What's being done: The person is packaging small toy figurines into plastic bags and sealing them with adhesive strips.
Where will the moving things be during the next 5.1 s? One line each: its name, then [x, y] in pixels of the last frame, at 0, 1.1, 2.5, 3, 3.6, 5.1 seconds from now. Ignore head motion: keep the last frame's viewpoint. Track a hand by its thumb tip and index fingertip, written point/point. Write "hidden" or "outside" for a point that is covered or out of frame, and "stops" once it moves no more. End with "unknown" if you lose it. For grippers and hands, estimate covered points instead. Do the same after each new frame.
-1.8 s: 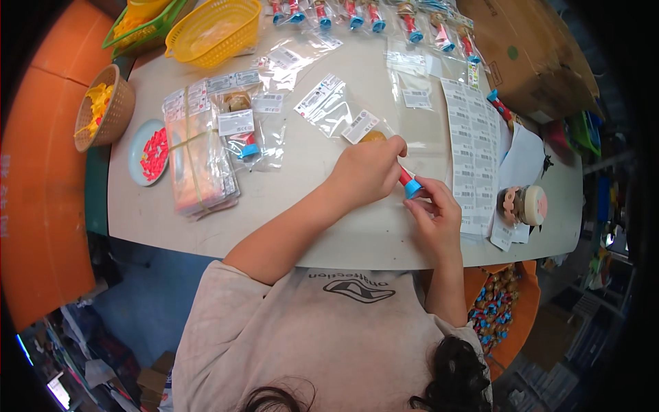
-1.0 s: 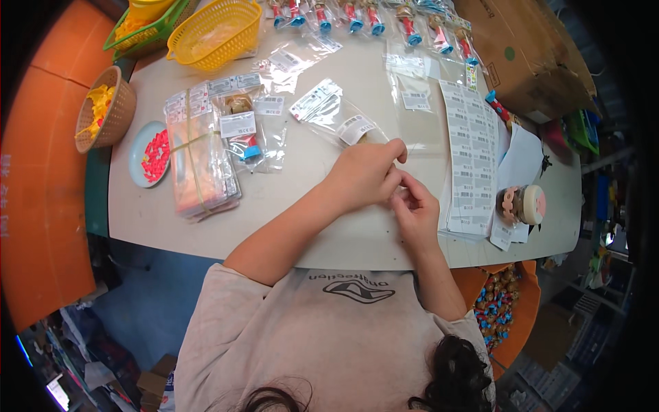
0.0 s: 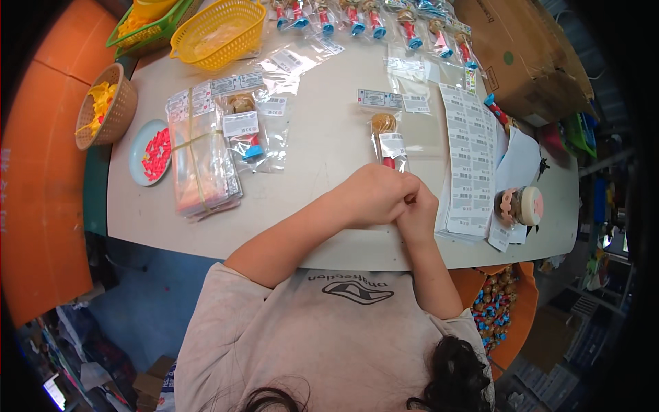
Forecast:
clear plastic bag with barcode label: [386, 142] [395, 139] [396, 144] [396, 146] stops
left hand: [403, 201]/[404, 196] [396, 191]/[399, 177] [396, 219]/[399, 208] [404, 213]/[407, 206] [394, 209]/[393, 205] [362, 190]/[385, 164]
right hand: [392, 190]/[399, 175] [398, 187]/[403, 176] [411, 196]/[404, 195] [414, 198]/[402, 198] [414, 191]/[403, 193] [415, 200]/[414, 195]

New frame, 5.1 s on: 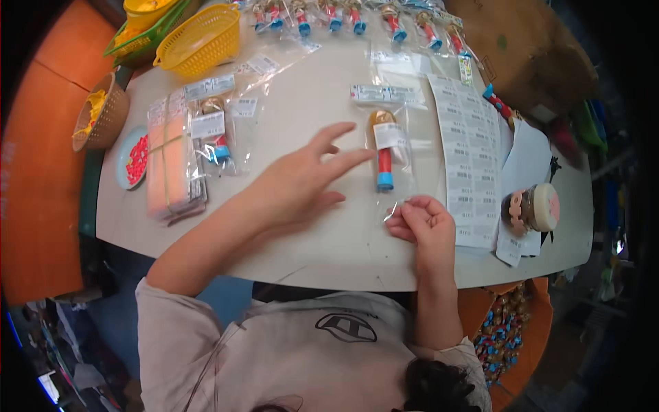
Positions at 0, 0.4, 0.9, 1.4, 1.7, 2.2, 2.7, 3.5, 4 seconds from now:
left hand: [339, 193]/[363, 161] [375, 211]/[389, 199] [354, 207]/[359, 201] [360, 203]/[358, 199] [357, 199]/[356, 194] [342, 219]/[347, 210] [353, 203]/[349, 201] [360, 181]/[350, 190] [362, 182]/[344, 195]
right hand: [407, 207]/[406, 201] [419, 197]/[427, 171] [415, 231]/[416, 203] [396, 228]/[399, 185] [417, 212]/[404, 192] [407, 219]/[402, 209] [413, 206]/[403, 205] [415, 194]/[407, 191] [406, 193]/[408, 178]

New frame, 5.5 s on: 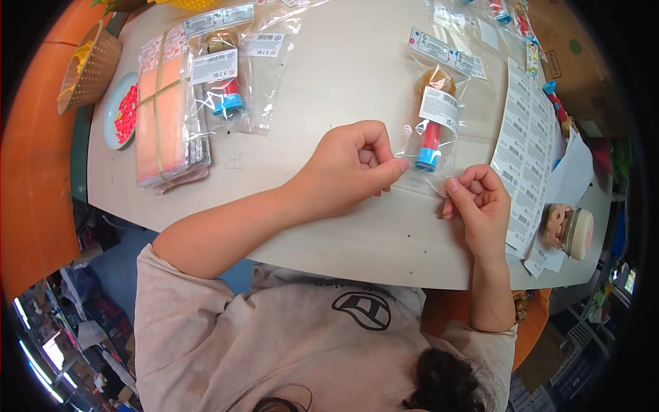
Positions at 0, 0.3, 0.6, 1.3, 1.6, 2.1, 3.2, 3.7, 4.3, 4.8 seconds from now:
left hand: [404, 167]/[384, 169] [405, 165]/[382, 169] [405, 166]/[383, 169] [402, 171]/[383, 173] [401, 172]/[383, 170] [402, 167]/[392, 145] [402, 171]/[395, 154] [400, 177]/[393, 162] [401, 180]/[392, 169] [399, 182]/[392, 170]

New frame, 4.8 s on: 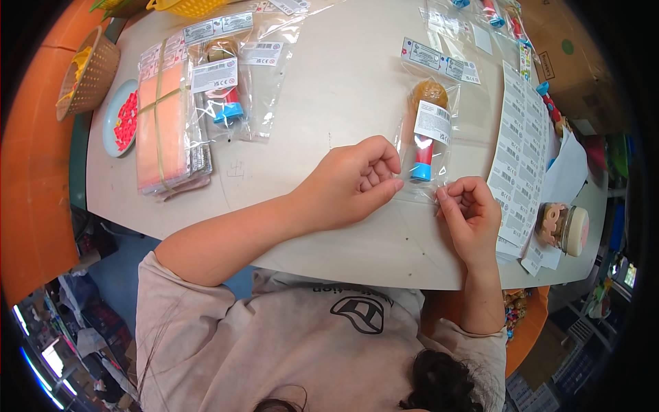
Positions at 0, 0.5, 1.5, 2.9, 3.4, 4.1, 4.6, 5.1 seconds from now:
red and blue toy figurine: [426, 131] [427, 133] [427, 126] [405, 183] [423, 207] [389, 240] [393, 221] [391, 228]
clear plastic bag with barcode label: [429, 125] [430, 126] [427, 124] [408, 181] [418, 194] [384, 229] [381, 203] [381, 214]
left hand: [398, 187]/[391, 177] [396, 192]/[392, 181] [392, 163]/[386, 142] [411, 175]/[398, 149] [422, 213]/[415, 173] [303, 174]/[402, 160] [396, 205]/[376, 139] [367, 193]/[385, 148]
right hand: [442, 194]/[449, 194] [442, 197]/[449, 196] [444, 186]/[449, 176] [415, 208]/[413, 197] [420, 251]/[446, 243] [400, 269]/[407, 254] [400, 254]/[415, 238] [408, 261]/[447, 248]

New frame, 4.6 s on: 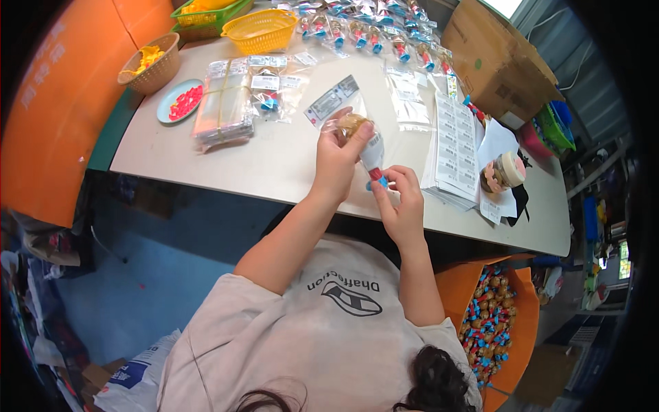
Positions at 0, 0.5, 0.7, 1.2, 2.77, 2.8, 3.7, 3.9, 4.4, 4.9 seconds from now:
red and blue toy figurine: [366, 153] [365, 151] [364, 153] [343, 138] [379, 139] [381, 140] [375, 152] [375, 152] [374, 131] [404, 153]
clear plastic bag with barcode label: [357, 141] [358, 141] [359, 142] [339, 131] [378, 134] [379, 135] [375, 148] [374, 148] [382, 125] [412, 149]
left hand: [364, 124]/[352, 110] [349, 116]/[356, 109] [349, 115]/[357, 108] [335, 108]/[334, 97] [380, 157]/[380, 149] [379, 158]/[379, 150] [383, 145]/[373, 125] [381, 144]/[376, 126] [385, 146]/[374, 112] [386, 144]/[375, 109]
right hand: [375, 187]/[383, 175] [382, 191]/[403, 166] [393, 181]/[402, 163] [372, 183]/[359, 180] [387, 167]/[379, 159] [384, 170]/[378, 162] [389, 168]/[393, 144] [379, 176]/[386, 151] [392, 161]/[411, 139] [436, 135]/[413, 114]

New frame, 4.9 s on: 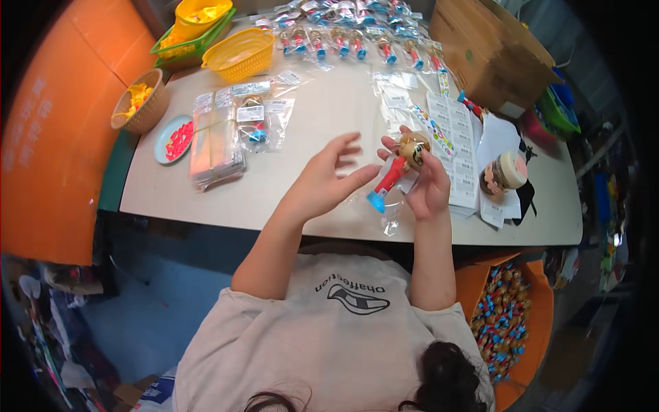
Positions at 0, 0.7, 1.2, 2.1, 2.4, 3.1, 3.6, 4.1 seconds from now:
red and blue toy figurine: [395, 172] [415, 199] [391, 183] [360, 112] [355, 112] [364, 105] [357, 45] [346, 38]
clear plastic bag with barcode label: [403, 167] [424, 195] [393, 179] [358, 107] [355, 107] [363, 100] [358, 44] [346, 37]
left hand: [373, 170]/[360, 132] [406, 193]/[406, 182] [390, 139]/[389, 139] [338, 92]/[341, 96] [340, 86]/[338, 90] [373, 101]/[358, 98] [360, 46]/[351, 44] [348, 37]/[329, 22]
right hand: [426, 151]/[402, 128] [434, 181]/[433, 163] [401, 175]/[411, 149] [359, 144]/[359, 142] [355, 140]/[349, 143] [366, 131]/[357, 140] [368, 132]/[370, 138] [398, 126]/[398, 116]

